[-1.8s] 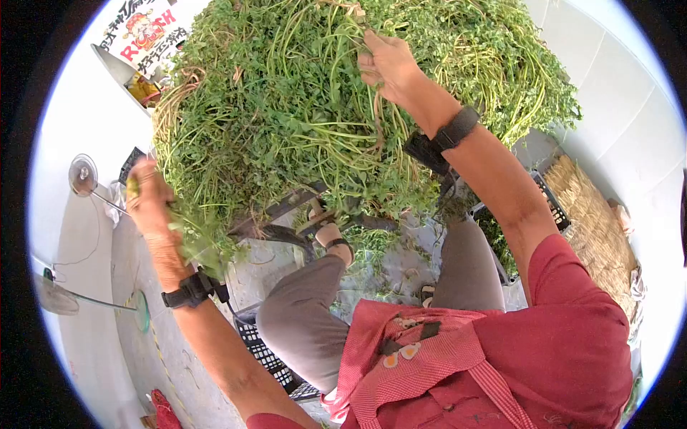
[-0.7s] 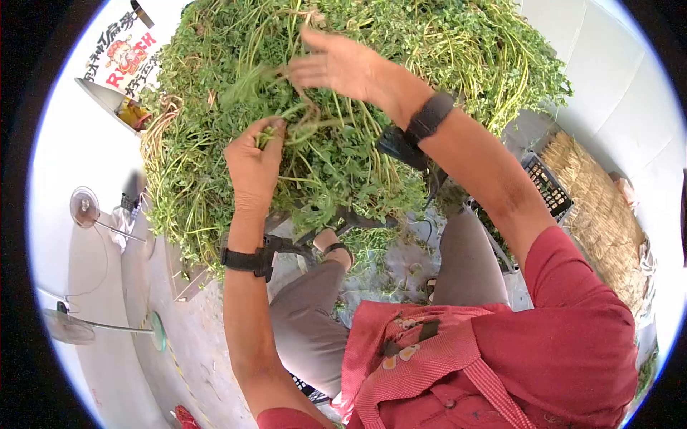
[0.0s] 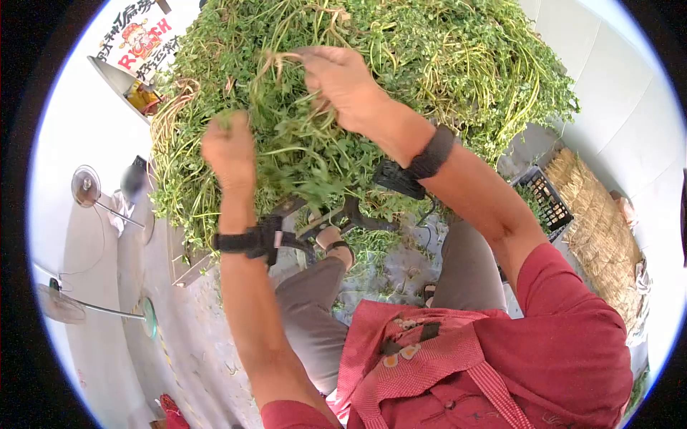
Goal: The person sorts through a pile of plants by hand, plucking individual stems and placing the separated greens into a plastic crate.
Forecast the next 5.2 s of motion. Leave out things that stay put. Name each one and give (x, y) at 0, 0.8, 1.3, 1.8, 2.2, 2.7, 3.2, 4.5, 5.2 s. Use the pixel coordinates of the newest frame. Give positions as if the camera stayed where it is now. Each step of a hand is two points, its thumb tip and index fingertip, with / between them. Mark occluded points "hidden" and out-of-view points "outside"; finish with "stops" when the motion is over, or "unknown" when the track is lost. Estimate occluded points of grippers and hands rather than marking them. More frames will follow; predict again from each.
bunch of leafy green stems: (268, 156) (294, 180) (297, 171) (261, 200) (289, 190) (296, 192) (311, 212) (274, 256) (280, 246)
green plant with pale root: (301, 97) (315, 83) (304, 81) (322, 73) (315, 74) (309, 81) (302, 96) (436, 63) hidden
left hand: (237, 114)/(240, 117) (301, 129)/(297, 114) (283, 121)/(275, 122) (247, 119)/(254, 137) (306, 124)/(306, 117) (303, 123)/(300, 116) (337, 143)/(337, 142) (186, 208)/(203, 208) (222, 202)/(247, 202)
right hand: (302, 62)/(291, 63) (312, 48)/(304, 50) (313, 49)/(303, 48) (338, 35)/(326, 35) (329, 34)/(317, 40) (323, 42)/(306, 50) (311, 58)/(290, 62) (467, 50)/(458, 24) (400, 220)/(400, 209)

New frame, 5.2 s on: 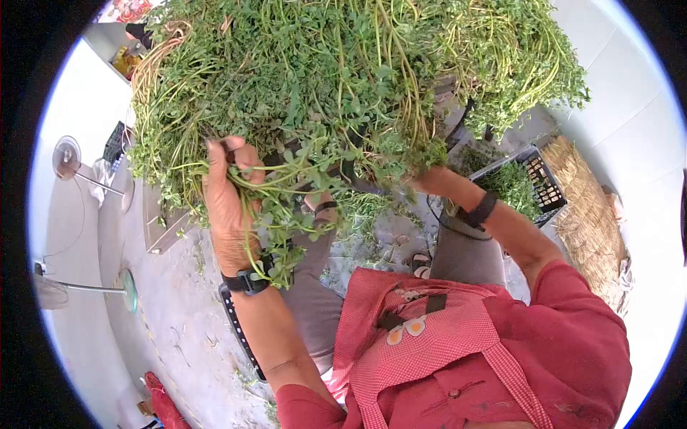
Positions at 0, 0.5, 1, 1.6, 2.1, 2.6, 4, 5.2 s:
bunch of leafy green stems: (277, 198) (309, 199) (339, 198) (337, 204) (342, 204) (352, 203) (348, 197) (369, 215)
handful of plucked leaves: hidden hidden hidden hidden hidden hidden (410, 165) (395, 168)
left hand: (208, 142)/(239, 143) (255, 138)/(284, 145) (317, 132)/(335, 141) (301, 136)/(328, 141) (296, 141)/(330, 143) (309, 140)/(338, 156) (289, 143)/(318, 151) (324, 147)/(344, 166)
right hand: (404, 180)/(404, 169) (353, 165)/(343, 158) (352, 151)/(346, 152) (349, 173)/(351, 186) (343, 175)/(340, 177) (362, 162)/(357, 176) (391, 175)/(384, 170) (387, 152)/(384, 170)

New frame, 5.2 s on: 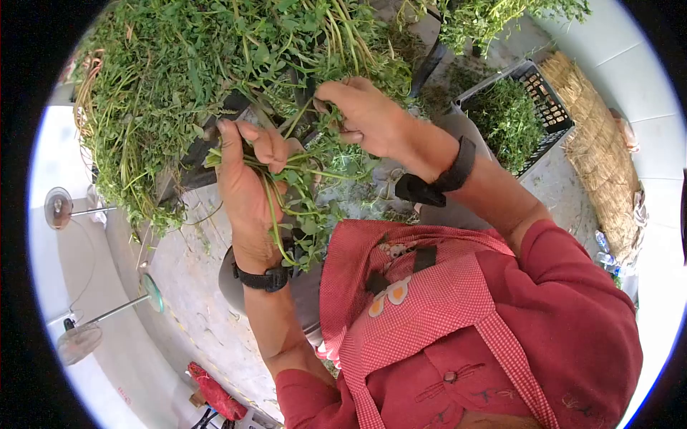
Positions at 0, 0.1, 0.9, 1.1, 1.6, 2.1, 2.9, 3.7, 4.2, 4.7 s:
bunch of leafy green stems: (298, 188) (304, 194) (335, 263) (294, 276) (309, 348) (366, 299) (364, 294) (363, 294) (376, 290) (358, 291)
handful of plucked leaves: (335, 113) (340, 102) (422, 178) (390, 199) (402, 235) (406, 237) (434, 191) (428, 199) (373, 213) (526, 128)
left hand: (220, 125)/(250, 138) (229, 127)/(259, 143) (191, 234)/(240, 237) (130, 236)/(182, 249) (161, 357)/(193, 358) (248, 268)/(279, 272) (250, 265)/(280, 286) (253, 255)/(281, 278) (278, 243)/(299, 266) (259, 245)/(291, 266)
right hand: (318, 96)/(322, 118) (322, 97)/(330, 115) (398, 137)/(392, 160) (372, 222)/(358, 225) (380, 265)/(363, 260) (389, 246)/(366, 248) (410, 214)/(392, 216) (408, 178)/(401, 195) (355, 230)/(356, 215) (531, 96)/(513, 92)

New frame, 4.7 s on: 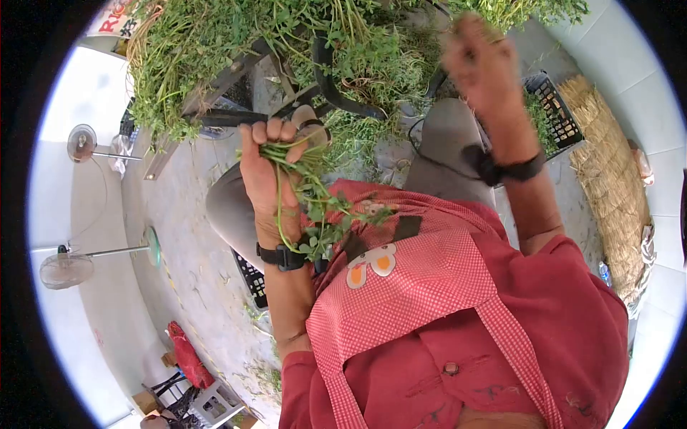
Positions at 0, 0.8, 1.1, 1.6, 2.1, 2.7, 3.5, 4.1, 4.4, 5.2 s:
bunch of leafy green stems: (311, 191) (330, 184) (320, 176) (313, 163) (323, 167) (318, 166) (323, 167) (319, 167) (319, 167) (306, 174)
plucked leafy sprig: hidden hidden hidden hidden hidden hidden hidden (373, 149) (385, 153) (515, 105)
left hand: (243, 126)/(259, 141) (277, 115)/(312, 100) (245, 122)/(277, 116) (251, 118)/(281, 125) (260, 118)/(281, 139) (262, 120)/(281, 137) (269, 120)/(288, 132) (257, 124)/(275, 134) (253, 126)/(274, 134) (254, 132)/(274, 131)
right hand: (466, 26)/(453, 27) (305, 135)/(311, 138) (320, 121)/(325, 125) (313, 130)/(325, 148) (373, 66)/(369, 92) (331, 161)/(334, 146) (322, 137)/(328, 144) (359, 132)/(362, 150) (364, 129)/(369, 151) (524, 51)/(539, 35)

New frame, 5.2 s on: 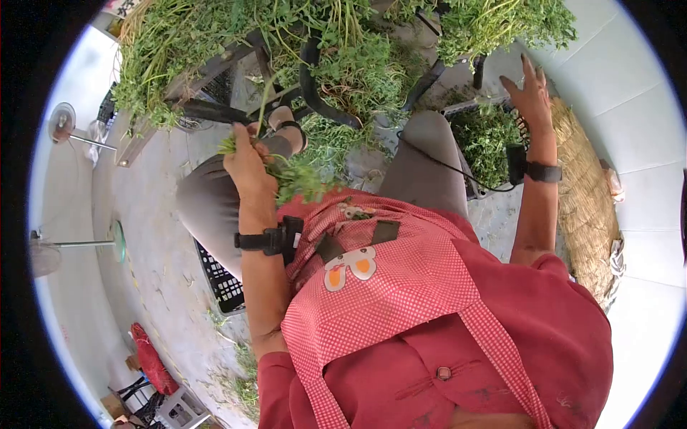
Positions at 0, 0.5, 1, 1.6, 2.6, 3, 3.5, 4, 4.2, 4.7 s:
bunch of leafy green stems: (284, 172) (283, 159) (304, 157) (304, 158) (312, 157) (310, 153) (318, 156) (328, 159) (333, 151) (328, 157)
left hand: (237, 123)/(257, 125) (260, 124)/(280, 121) (276, 124)/(300, 117) (278, 125)/(297, 120) (279, 128)/(298, 131) (278, 125)/(298, 125) (289, 125)/(306, 124) (290, 122)/(302, 129) (318, 119)/(328, 122) (298, 122)/(314, 117)
right hand: (509, 70)/(525, 57) (301, 170)/(300, 153) (311, 135)/(311, 134) (314, 157)/(314, 146) (309, 140)/(315, 137) (324, 138)/(323, 135) (320, 138)/(321, 134) (419, 84)/(413, 97) (385, 82)/(379, 94) (403, 51)/(398, 60)

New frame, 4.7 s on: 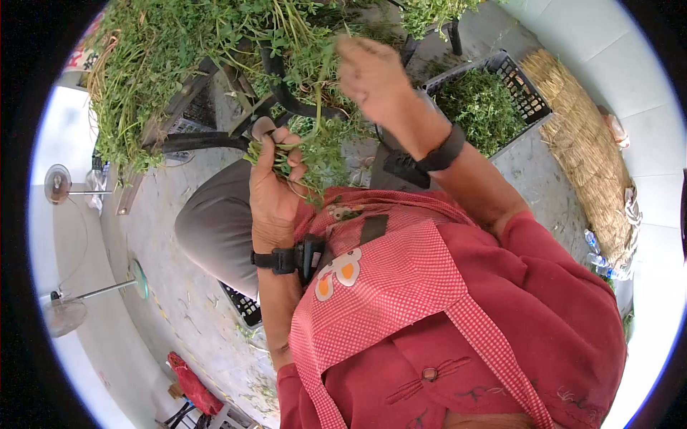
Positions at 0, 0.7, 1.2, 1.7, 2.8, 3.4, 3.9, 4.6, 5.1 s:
bunch of leafy green stems: (301, 166) (300, 165) (300, 175) (300, 171) (299, 171) (285, 168) (287, 172) stops
left hand: (263, 140)/(278, 130) (259, 137)/(281, 124) (258, 143)/(281, 135) (249, 143)/(267, 143) (255, 143)/(271, 144) (246, 147)/(273, 136) (257, 144)/(278, 145) (264, 140)/(279, 144) (269, 141)/(280, 151)
right hand: (347, 40)/(345, 51) (339, 118)/(334, 103) (298, 117)/(297, 123) (308, 188)/(313, 164) (333, 111)/(340, 115) (298, 164)/(294, 150) (314, 127)/(307, 128) (294, 141)/(299, 134) (314, 129)/(301, 118)

